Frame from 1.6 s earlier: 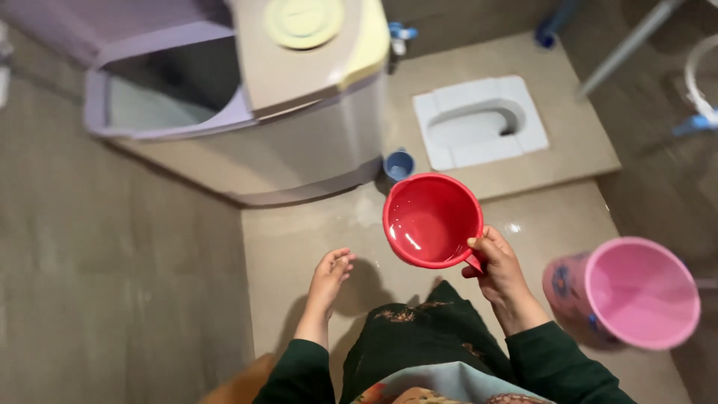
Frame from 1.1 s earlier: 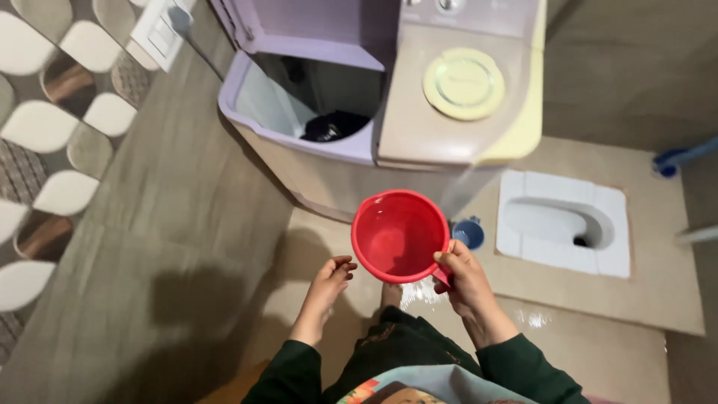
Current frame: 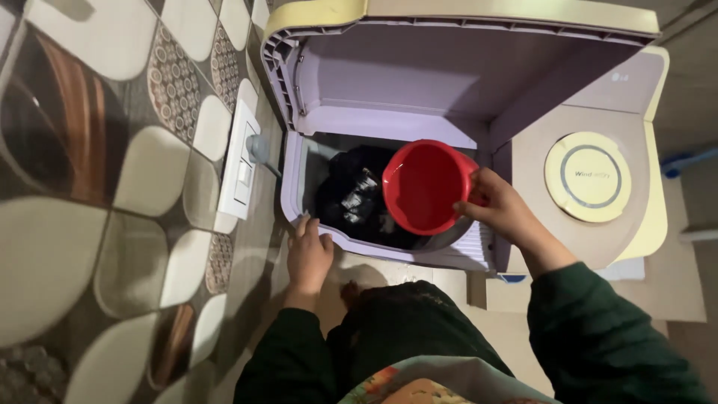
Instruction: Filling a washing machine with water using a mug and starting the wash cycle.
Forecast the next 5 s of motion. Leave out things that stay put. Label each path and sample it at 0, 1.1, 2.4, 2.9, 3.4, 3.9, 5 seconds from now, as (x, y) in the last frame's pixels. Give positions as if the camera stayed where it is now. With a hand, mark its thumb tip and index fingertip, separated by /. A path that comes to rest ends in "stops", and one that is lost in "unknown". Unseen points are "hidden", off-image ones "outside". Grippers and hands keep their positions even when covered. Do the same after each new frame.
red plastic mug: (427, 187) (380, 148) (693, 351) outside outside outside outside
left hand: (328, 234)/(315, 219) (328, 234)/(319, 223) (417, 269)/(405, 266) outside outside outside outside
right hand: (458, 208)/(463, 188) (383, 207)/(371, 192) outside outside outside outside outside

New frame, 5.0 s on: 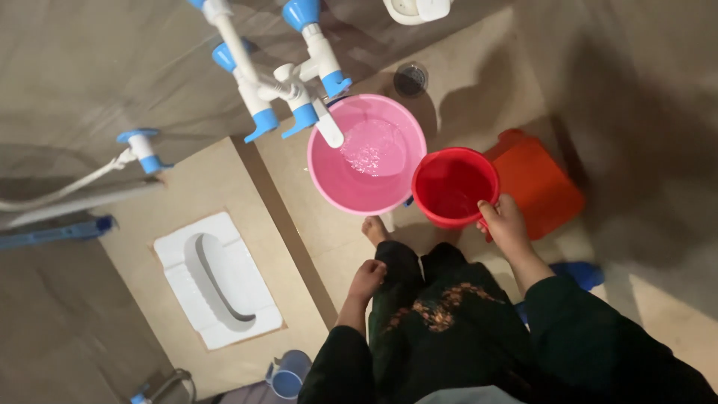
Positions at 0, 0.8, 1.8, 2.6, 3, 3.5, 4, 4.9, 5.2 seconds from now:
red plastic mug: (455, 187) (388, 147) (369, 188) (373, 155) (377, 128) (397, 147) (450, 167) (412, 147) (411, 152)
pink flowered bucket: (367, 155) (371, 157) (392, 147) (390, 161) (378, 151) (372, 148) stops
left hand: (384, 266)/(385, 266) (338, 201)/(333, 205) (348, 186)/(352, 185) (340, 198)/(338, 192) (329, 187)/(326, 182) (326, 195)/(325, 187) (317, 208)/(320, 200) (272, 253)/(275, 237) (328, 285)/(326, 270)
right hand: (480, 202)/(479, 209) (394, 168)/(410, 169) (367, 157)/(368, 154) (385, 149)/(389, 145) (392, 139)/(396, 137) (419, 162)/(423, 158) (479, 201)/(484, 192) (486, 157)/(483, 149) (487, 138)/(481, 130)

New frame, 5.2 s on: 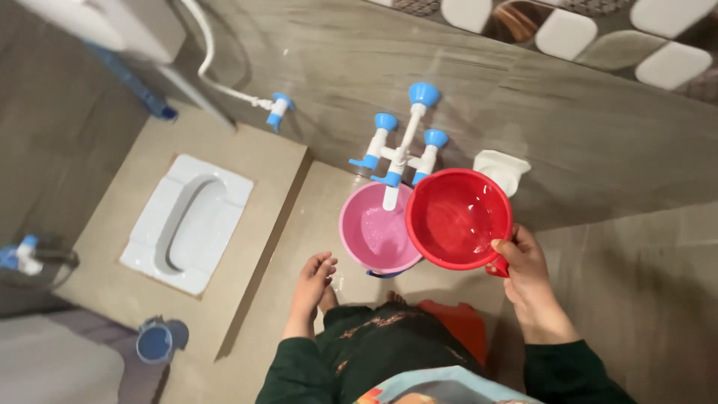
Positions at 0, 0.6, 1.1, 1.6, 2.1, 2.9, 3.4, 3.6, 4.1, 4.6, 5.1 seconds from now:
red plastic mug: (459, 220) (317, 280) outside outside outside outside outside outside outside outside outside
left hand: (328, 262)/(331, 255) outside outside unknown
right hand: (497, 240)/(496, 235) (360, 288)/(361, 281) outside outside outside outside outside outside outside outside outside

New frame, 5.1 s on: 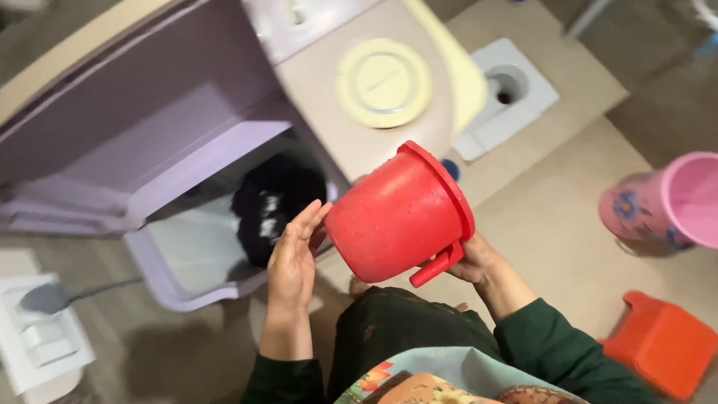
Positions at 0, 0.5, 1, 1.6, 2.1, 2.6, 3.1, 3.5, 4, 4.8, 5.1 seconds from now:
red plastic mug: (401, 213) (630, 265) outside outside outside outside outside outside (675, 218) (635, 220) (645, 222)
pink flowered bucket: (668, 204) (668, 204) (668, 204) (668, 204) (668, 204) (668, 204) (650, 208) (666, 211) (675, 208) (684, 205) (685, 201)
left hand: (291, 224)/(318, 204) (579, 219)/(577, 207) outside outside outside outside (657, 212)/(628, 207) (668, 212)/(660, 210) (686, 208)/(683, 204) (676, 206)/(676, 201) (690, 207)/(686, 203)
right hand: (448, 217)/(426, 225) (679, 309)/(665, 309) outside outside outside outside outside outside (689, 209)/(683, 214) (643, 214)/(640, 215) (647, 218)/(645, 218)

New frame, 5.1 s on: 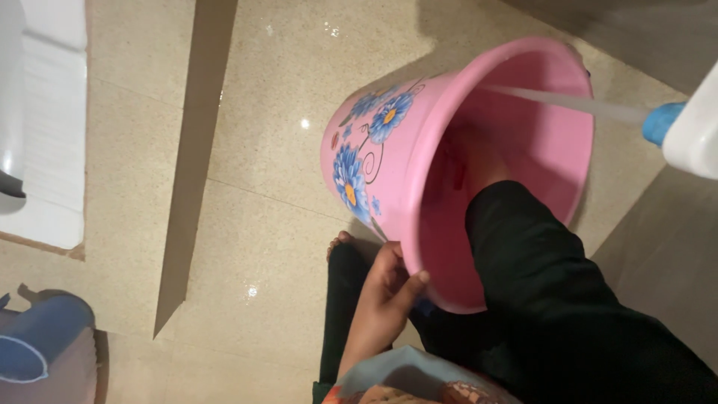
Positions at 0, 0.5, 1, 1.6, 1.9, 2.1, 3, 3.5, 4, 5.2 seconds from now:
red plastic mug: (447, 166) (457, 138) (469, 106) (608, 210) (701, 390) outside hidden outside outside outside
pink flowered bucket: (460, 171) (466, 165) (479, 148) (483, 123) (476, 107) stops
left hand: (426, 274)/(424, 252) (448, 269)/(445, 249) (448, 263)/(443, 241) (402, 229)/(401, 201) (355, 355)/(365, 324) outside outside outside outside outside
right hand: (445, 161)/(449, 152) (435, 121)/(439, 109) (496, 131)/(497, 122) (633, 258)/(636, 237) outside outside unknown

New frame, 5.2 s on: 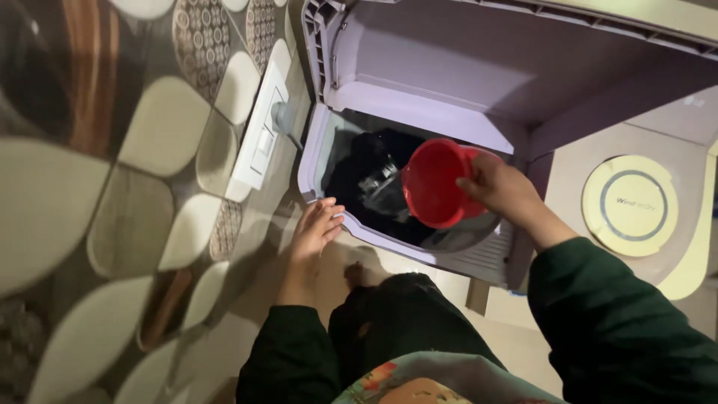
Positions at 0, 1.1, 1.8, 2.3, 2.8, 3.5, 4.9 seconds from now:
red plastic mug: (444, 183) (441, 161) (688, 215) (710, 197) outside stops
washing machine wash tub lid: (494, 62) (494, 62) (494, 62) (494, 62) (450, 45) (446, 158) (451, 158)
wash timer knob: hidden hidden hidden hidden hidden (490, 37) (454, 44)
left hand: (326, 208)/(332, 202) (333, 187)/(341, 183) (432, 180)/(435, 171) (538, 125)/(544, 110) (518, 46)/(507, 2) (439, 183)/(448, 165) (427, 167)/(448, 153)
right hand: (460, 184)/(472, 175) (421, 219)/(420, 203) outside outside outside (529, 70)/(517, 47) (450, 53)/(455, 32)

